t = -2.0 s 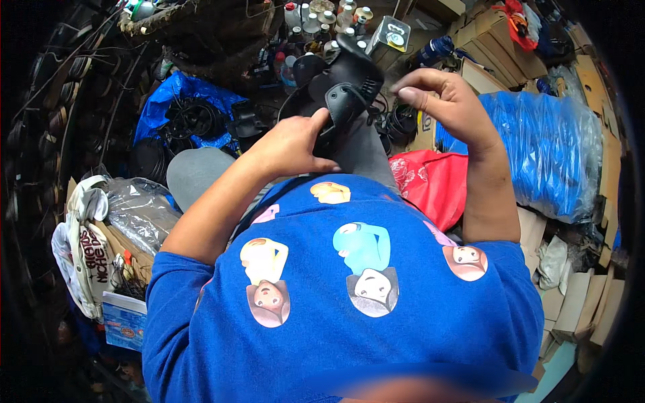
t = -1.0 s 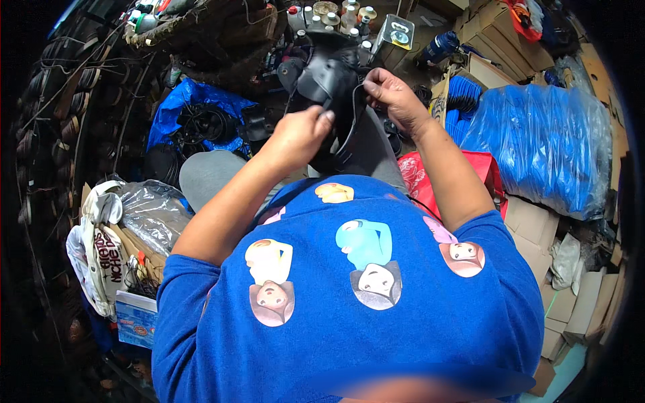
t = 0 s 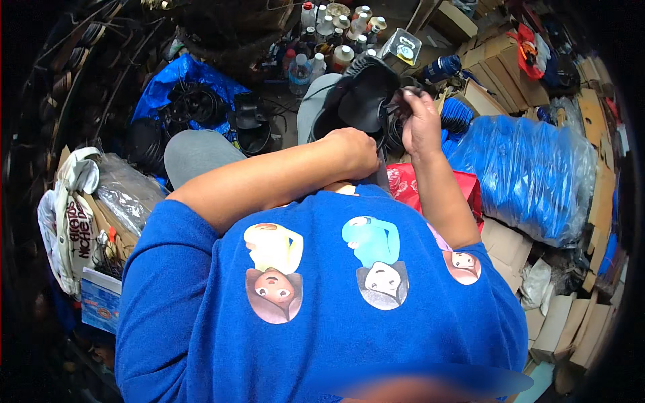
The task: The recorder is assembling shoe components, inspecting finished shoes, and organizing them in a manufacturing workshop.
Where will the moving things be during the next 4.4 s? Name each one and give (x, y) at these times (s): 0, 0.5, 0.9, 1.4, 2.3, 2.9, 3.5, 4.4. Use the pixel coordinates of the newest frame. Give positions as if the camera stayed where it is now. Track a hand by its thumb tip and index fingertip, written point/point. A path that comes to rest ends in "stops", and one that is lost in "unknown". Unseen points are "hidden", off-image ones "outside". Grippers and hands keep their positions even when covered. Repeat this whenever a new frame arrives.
nested pair of black leather shoe uppers: (358, 103) (368, 125) (377, 121) (364, 116) (356, 114) (352, 111) (342, 119) (345, 113)
left hand: (380, 167)/(359, 157) (341, 47)/(348, 62) (372, 71)/(363, 84) (249, 24)/(268, 25) (338, 55)/(351, 73) (325, 15)/(321, 10) (409, 66)/(437, 25) (353, 62)/(369, 56)
right hand: (403, 91)/(403, 86) (398, 82)/(401, 75) (413, 88)/(416, 76) (390, 68)/(392, 57) (349, 75)/(358, 69) (400, 51)/(389, 54) (373, 54)/(364, 53) (376, 58)/(379, 54)

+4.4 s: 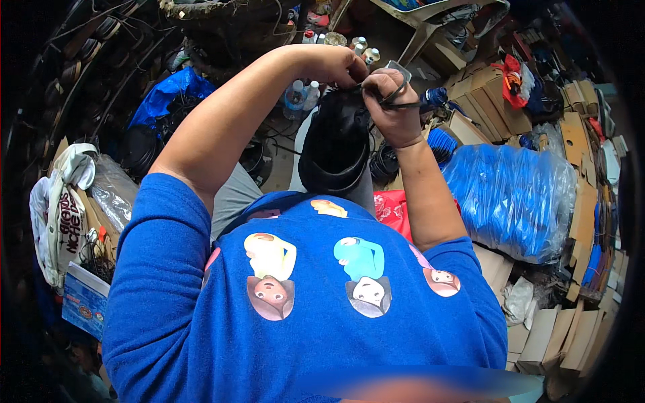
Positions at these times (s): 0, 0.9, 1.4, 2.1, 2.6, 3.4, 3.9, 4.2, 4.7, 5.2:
nested pair of black leather shoe uppers: (336, 139) (330, 135) (329, 132) (327, 140) (334, 142) (333, 141) (334, 139) (327, 127) (321, 120) (297, 95)
left hand: (346, 92)/(361, 86) (302, 111)/(309, 89) (317, 100)/(312, 97) (357, 82)/(358, 71) (339, 87)/(346, 76) (339, 93)/(347, 83) (345, 75)/(344, 86) (320, 72)/(320, 71) (311, 134)/(294, 102) (310, 97)/(294, 67)
right hand: (368, 89)/(370, 85) (384, 182)/(384, 188) (369, 134)/(372, 139) (343, 96)/(334, 93) (362, 87)/(351, 87) (353, 100)/(354, 93) (344, 96)/(349, 95) (349, 119)/(347, 128) (329, 148)/(341, 145) (329, 120)/(324, 93)

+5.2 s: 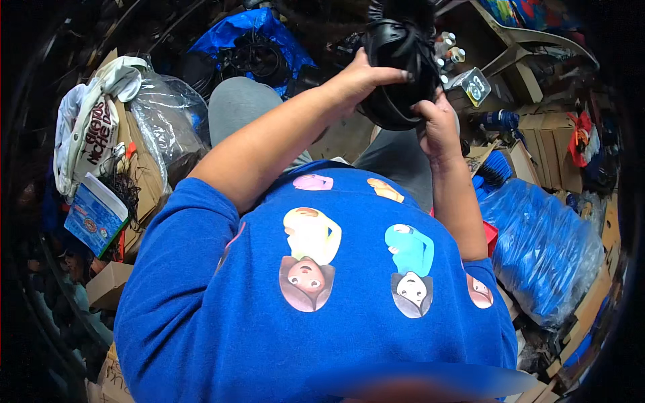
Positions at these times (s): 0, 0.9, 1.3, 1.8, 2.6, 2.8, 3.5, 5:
nested pair of black leather shoe uppers: (400, 65) (498, 103) (484, 138) (458, 153) (485, 178) (485, 178) (485, 178) hidden
black leather shoe upper: hidden hidden hidden hidden (462, 277) (462, 277) (465, 277) (539, 295)
left hand: (407, 73)/(395, 37) (494, 77)/(483, 49) (397, 88)/(395, 71) (325, 98)/(322, 91) (305, 99)/(308, 91) (326, 98)/(327, 92) (335, 96)/(335, 92) (305, 41)/(308, 40)
right hand: (414, 103)/(416, 74) (507, 97)/(501, 81) (471, 160)/(473, 162) (446, 167)/(464, 165) (519, 207)/(522, 203) (497, 274)/(493, 276) (463, 246)/(458, 252) (533, 325)/(534, 306)

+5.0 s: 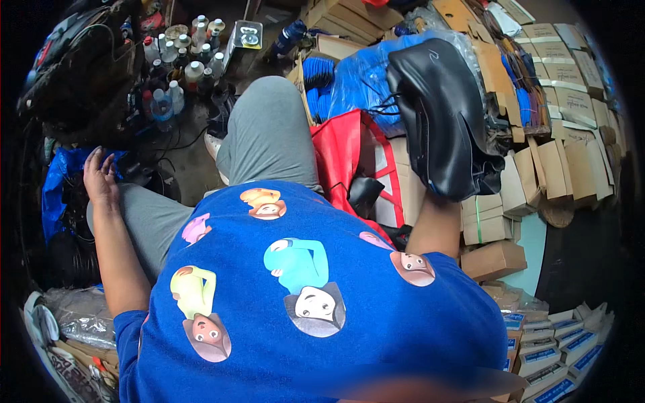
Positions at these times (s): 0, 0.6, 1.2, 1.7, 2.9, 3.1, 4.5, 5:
black leather shoe upper: (438, 111) (283, 103) (175, 155) (163, 157) (136, 176) (82, 242) (103, 169) (98, 186)
black leather shoe upper: (459, 161) (351, 123) (190, 123) (183, 116) (199, 134) (202, 128) hidden (180, 66)
left hand: (97, 151)/(98, 147) (93, 177)/(96, 173) (178, 155)/(176, 160) (166, 154)/(151, 163) (114, 185)/(129, 170) (91, 231)/(85, 210) (105, 171)/(117, 161) (98, 185)/(118, 172)
right hand: (460, 132)/(445, 120) (358, 117)/(320, 99) (189, 151)/(183, 148) (194, 166)/(183, 162) (187, 117)/(187, 125) (188, 122)/(189, 128) (149, 173)/(144, 164) (237, 31)/(207, 50)

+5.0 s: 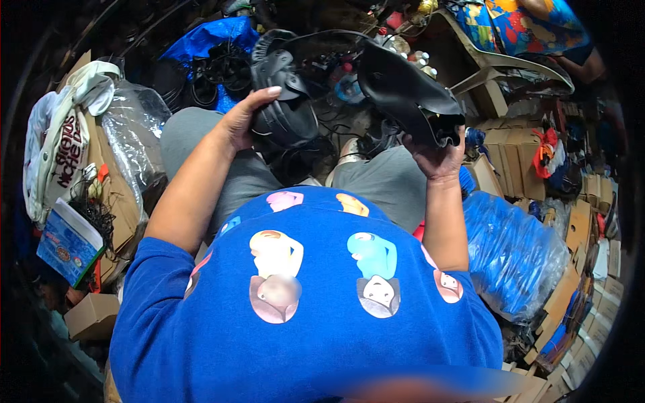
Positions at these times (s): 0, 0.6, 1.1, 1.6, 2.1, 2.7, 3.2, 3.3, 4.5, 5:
black leather shoe upper: (280, 91) (246, 84) (335, 130) (347, 111) hidden hidden hidden hidden hidden hidden
black leather shoe upper: (408, 91) (386, 133) (397, 111) (383, 102) (365, 94) (363, 76) (399, 80) (404, 82) (463, 121) (424, 133)
black leather shoe upper: (232, 123) (232, 123) (232, 123) (234, 124) (248, 125) (255, 100) (338, 102) (346, 104) (420, 134) (411, 143)
left hand: (274, 87)/(292, 97) (252, 71)/(255, 74) (327, 157)/(307, 128) (235, 136)/(229, 117) (236, 135)/(232, 113) (258, 72)/(259, 82) (323, 51)/(358, 74) (330, 53)/(364, 75) (403, 95)/(399, 78) (393, 108)/(382, 100)
right hand: (463, 116)/(434, 104) (405, 124)/(400, 123) (407, 111)/(402, 107) (397, 108)/(390, 101) (384, 101)/(374, 98) (355, 120)/(351, 108) (373, 145)/(374, 123) (377, 147)/(378, 125) (439, 150)/(440, 132) (387, 177)/(399, 165)

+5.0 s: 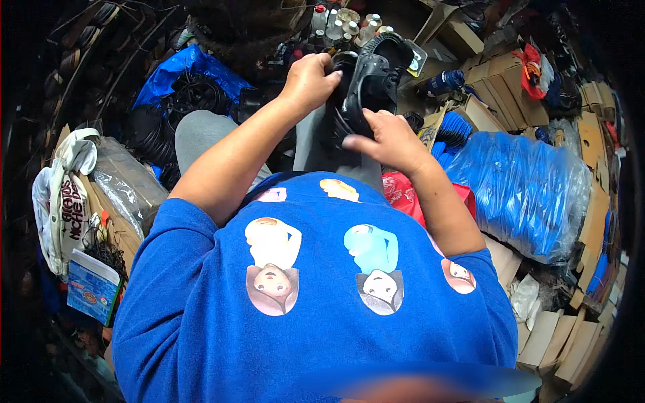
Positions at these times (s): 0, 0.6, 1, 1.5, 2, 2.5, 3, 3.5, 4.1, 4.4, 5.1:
black leather shoe upper: (375, 86) (358, 83) (320, 97) (328, 92) (336, 97) (349, 105) (348, 112) (350, 115) (353, 118) (350, 118) (357, 112)
black leather shoe upper: (343, 96) (335, 125) (341, 118) (341, 116) (320, 103) (328, 115) (334, 140) (332, 144) (331, 143) (332, 143) (343, 138)
left hand: (338, 74)/(326, 71) (350, 83)/(348, 72) (332, 159)/(325, 128) (323, 163)/(328, 137) (347, 161)/(337, 146) (363, 172)/(347, 163) (320, 85)/(319, 98) (333, 84)/(340, 81) (335, 84)/(337, 80) (364, 89)/(358, 55) outside
right hand: (350, 142)/(362, 127) (336, 165)/(346, 147) (380, 120)/(378, 115) (360, 79)/(350, 85) (415, 67)/(406, 67) (386, 89)/(387, 90) (400, 73)/(391, 76) (403, 78)/(396, 74) (355, 102)/(354, 97) (422, 79)/(411, 79) (401, 75)/(394, 81)

